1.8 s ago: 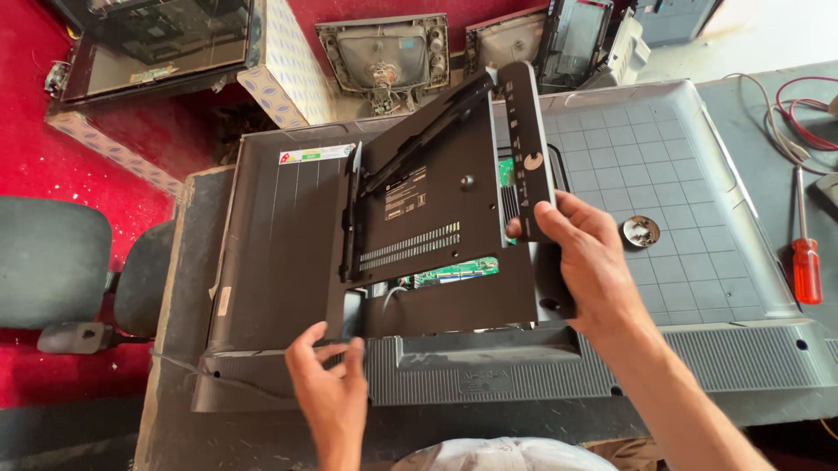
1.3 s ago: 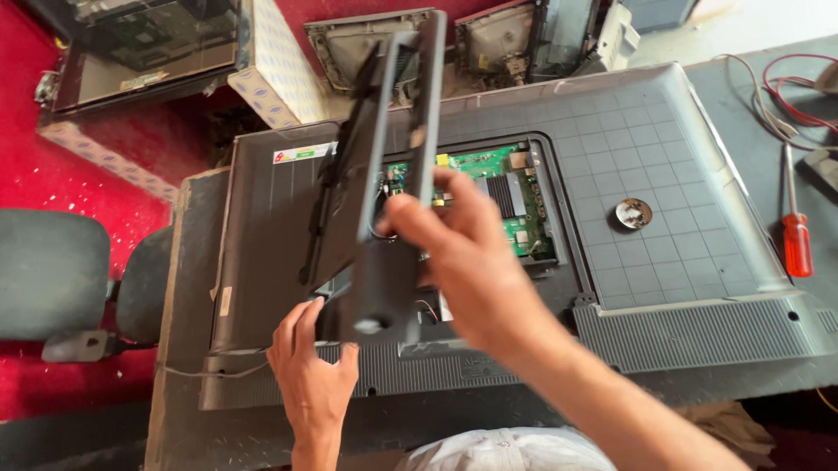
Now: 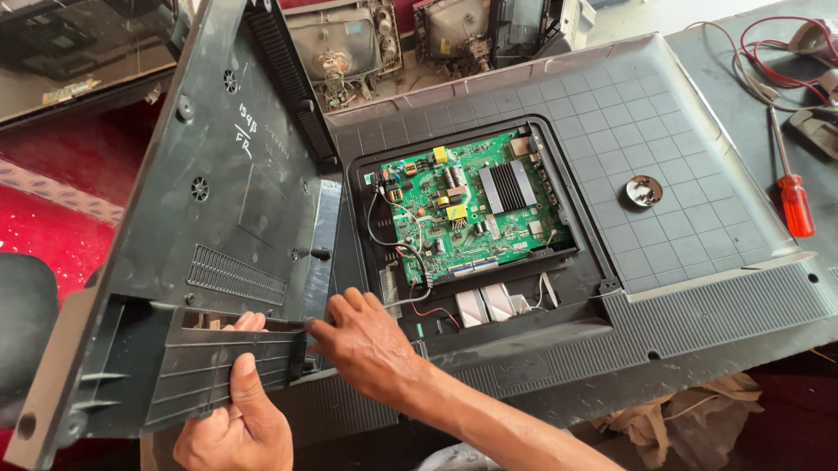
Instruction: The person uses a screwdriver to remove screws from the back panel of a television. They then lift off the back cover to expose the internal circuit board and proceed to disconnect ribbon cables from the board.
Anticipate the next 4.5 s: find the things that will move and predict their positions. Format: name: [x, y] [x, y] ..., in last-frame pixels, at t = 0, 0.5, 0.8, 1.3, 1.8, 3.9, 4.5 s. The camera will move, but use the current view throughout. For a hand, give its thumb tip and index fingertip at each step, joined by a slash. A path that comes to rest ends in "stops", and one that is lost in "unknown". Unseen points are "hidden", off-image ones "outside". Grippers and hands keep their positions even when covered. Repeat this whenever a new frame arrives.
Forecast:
black plastic TV back cover: [203, 235] [173, 238] [177, 242] [175, 241] [165, 236] stops
black power cord with plug: [334, 321] [423, 276] [527, 254] [392, 319] [574, 252] [683, 289] [537, 306]
left hand: [237, 349]/[236, 324] [196, 351]/[193, 326] [195, 354]/[198, 332] [206, 359]/[213, 330] [198, 351]/[202, 325] [203, 342]/[197, 319] [205, 350]/[190, 322]
right hand: [316, 352]/[313, 328] [435, 281]/[442, 274] [552, 286]/[555, 268] [447, 324]/[406, 285] [610, 266]/[595, 264] [752, 381]/[786, 337] [333, 333]/[304, 296]

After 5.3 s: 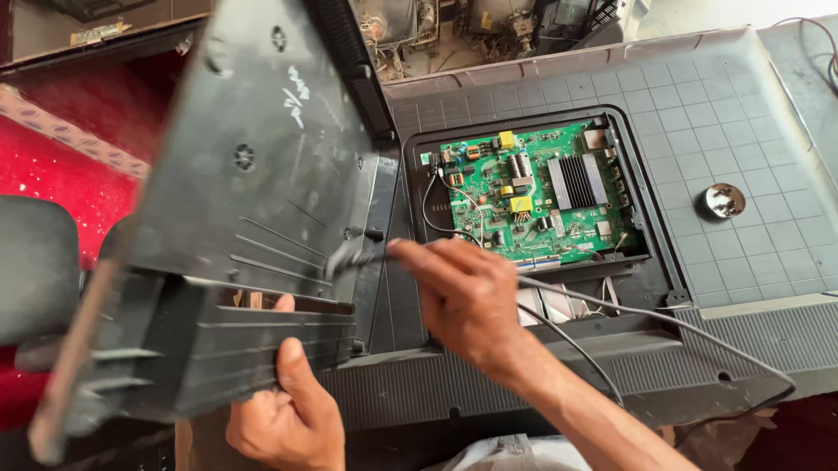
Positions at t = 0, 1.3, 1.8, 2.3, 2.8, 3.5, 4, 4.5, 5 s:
black plastic TV back cover: [242, 216] [665, 79] outside outside outside outside outside hidden hidden
black power cord with plug: [576, 297] [642, 354] stops
left hand: [284, 332]/[272, 305] [552, 303]/[580, 247] outside outside outside outside outside outside/[740, 457] [639, 418]/[644, 400]
right hand: [422, 267]/[398, 245] outside outside outside outside outside outside outside [791, 347]/[801, 335]

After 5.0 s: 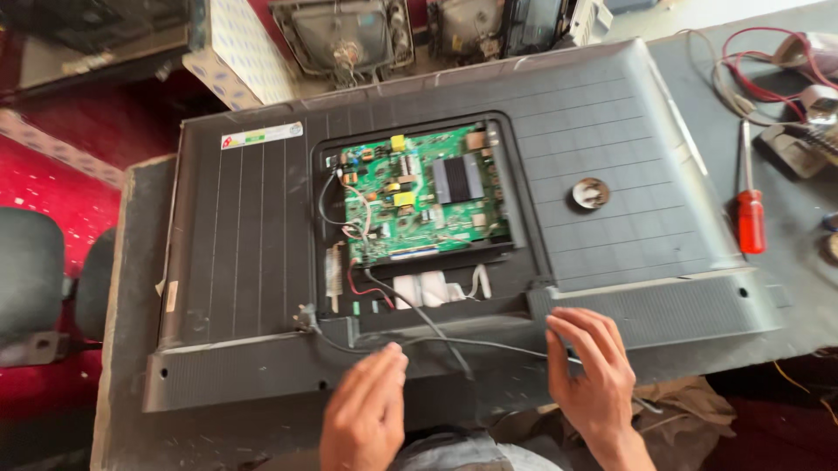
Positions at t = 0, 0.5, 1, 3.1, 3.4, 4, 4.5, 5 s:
red-handled screwdriver: [748, 191] [748, 191] hidden [593, 385] [398, 292] [369, 298] [331, 382] [368, 249]
black power cord with plug: [452, 343] [452, 343] [452, 343] [412, 346] [464, 368] [413, 370] [265, 335] [246, 387]
left hand: [396, 376]/[399, 361] [327, 290]/[327, 275] [333, 288]/[326, 281] [328, 279]/[342, 260] [335, 274]/[348, 261] [310, 275]/[327, 268] [228, 291]/[256, 280] [312, 303]/[322, 271]
right hand: [557, 330]/[556, 318] [398, 293]/[396, 280] [403, 296]/[404, 270] [495, 277]/[497, 255] [341, 305]/[369, 310] [301, 314]/[321, 318] [261, 399]/[288, 341] [257, 274]/[215, 212]

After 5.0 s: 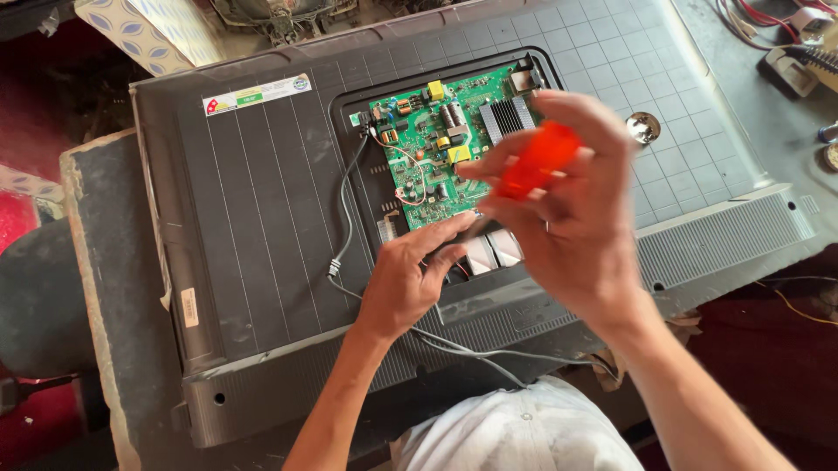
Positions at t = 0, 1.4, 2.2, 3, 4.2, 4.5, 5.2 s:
red-handled screwdriver: [517, 181] [465, 193] [454, 183] [465, 185] [814, 169] outside [709, 143]
left hand: [464, 247]/[465, 213] [457, 226]/[459, 207] [457, 226]/[456, 211] [426, 238]/[425, 230] [510, 231]/[509, 232] [636, 151]/[628, 155] [596, 179]/[604, 164]
right hand: [495, 200]/[553, 108] [454, 196]/[445, 141] [454, 204]/[449, 93] [448, 215]/[444, 186] [754, 160]/[792, 115] outside [689, 152]/[690, 132]

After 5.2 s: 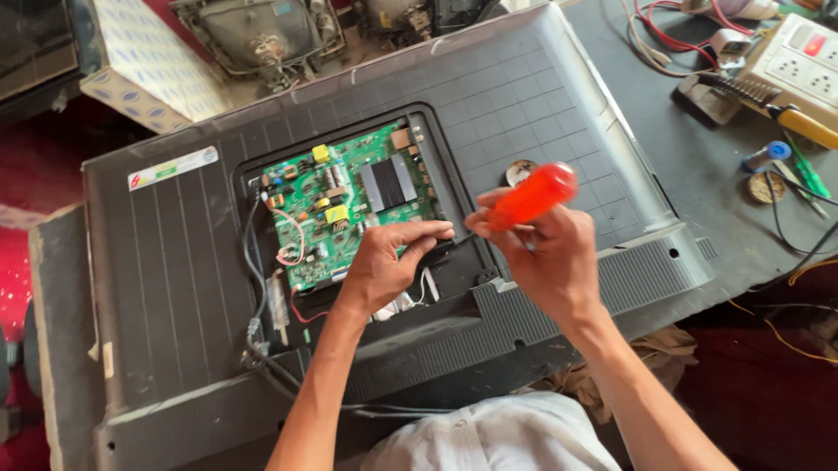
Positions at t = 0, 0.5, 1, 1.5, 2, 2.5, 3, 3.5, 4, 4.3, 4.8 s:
red-handled screwdriver: [508, 212] [462, 207] [457, 207] [454, 211] [434, 209] [469, 211] [495, 219] [604, 224] [786, 190] [759, 177] [686, 186]
long black plastic bracket strip: [343, 284] [343, 284] [343, 284] [343, 284] [343, 284] [343, 284] [343, 284] [343, 284] [343, 284] [343, 284] [372, 266]
left hand: [438, 239]/[449, 223] [451, 248]/[450, 233] [449, 245]/[451, 229] [448, 246]/[457, 229] [450, 246]/[452, 233] [449, 255]/[441, 246] [450, 256]/[443, 266] [447, 250]/[441, 259] [516, 180]/[509, 189] [509, 190]/[505, 172] [359, 288]/[358, 269]
right hand: [490, 221]/[488, 202] [447, 219]/[447, 199] [445, 222]/[449, 200] [442, 222]/[439, 204] [434, 223]/[432, 199] [447, 229]/[452, 191] [474, 231]/[477, 206] [566, 218]/[593, 175] [752, 192]/[781, 168] [745, 197]/[758, 163] [690, 201]/[691, 180]

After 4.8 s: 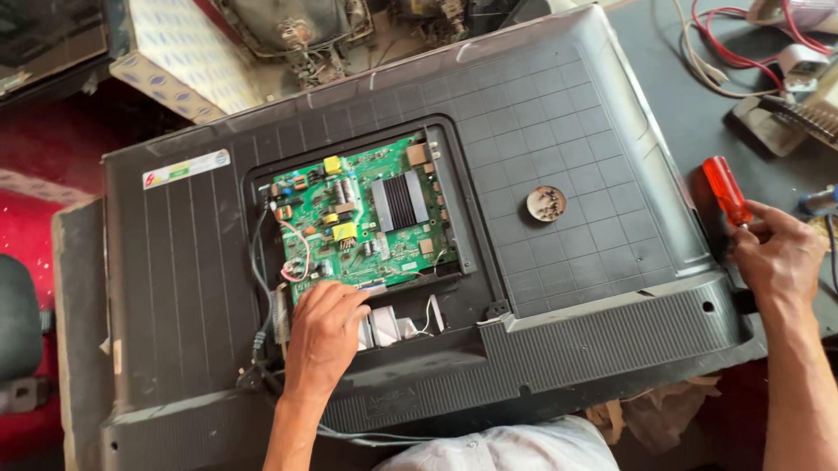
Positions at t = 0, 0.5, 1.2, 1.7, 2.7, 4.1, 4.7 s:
red-handled screwdriver: [737, 215] [723, 214] [728, 200] [732, 190] [732, 190] [732, 190] hidden
long black plastic bracket strip: [380, 287] [312, 245] [663, 129] [711, 94] [711, 94] [711, 94] hidden
left hand: [365, 310]/[365, 291] [314, 289]/[299, 278] [608, 297]/[590, 258] [307, 400]/[298, 391] [340, 317]/[335, 296] [344, 275]/[339, 278] [326, 298]/[317, 300]
right hand: [741, 231]/[744, 208] [735, 238]/[729, 211] [714, 181]/[716, 162] [661, 159]/[661, 151] [414, 322]/[371, 287] [372, 314]/[368, 293] [390, 301]/[391, 283]

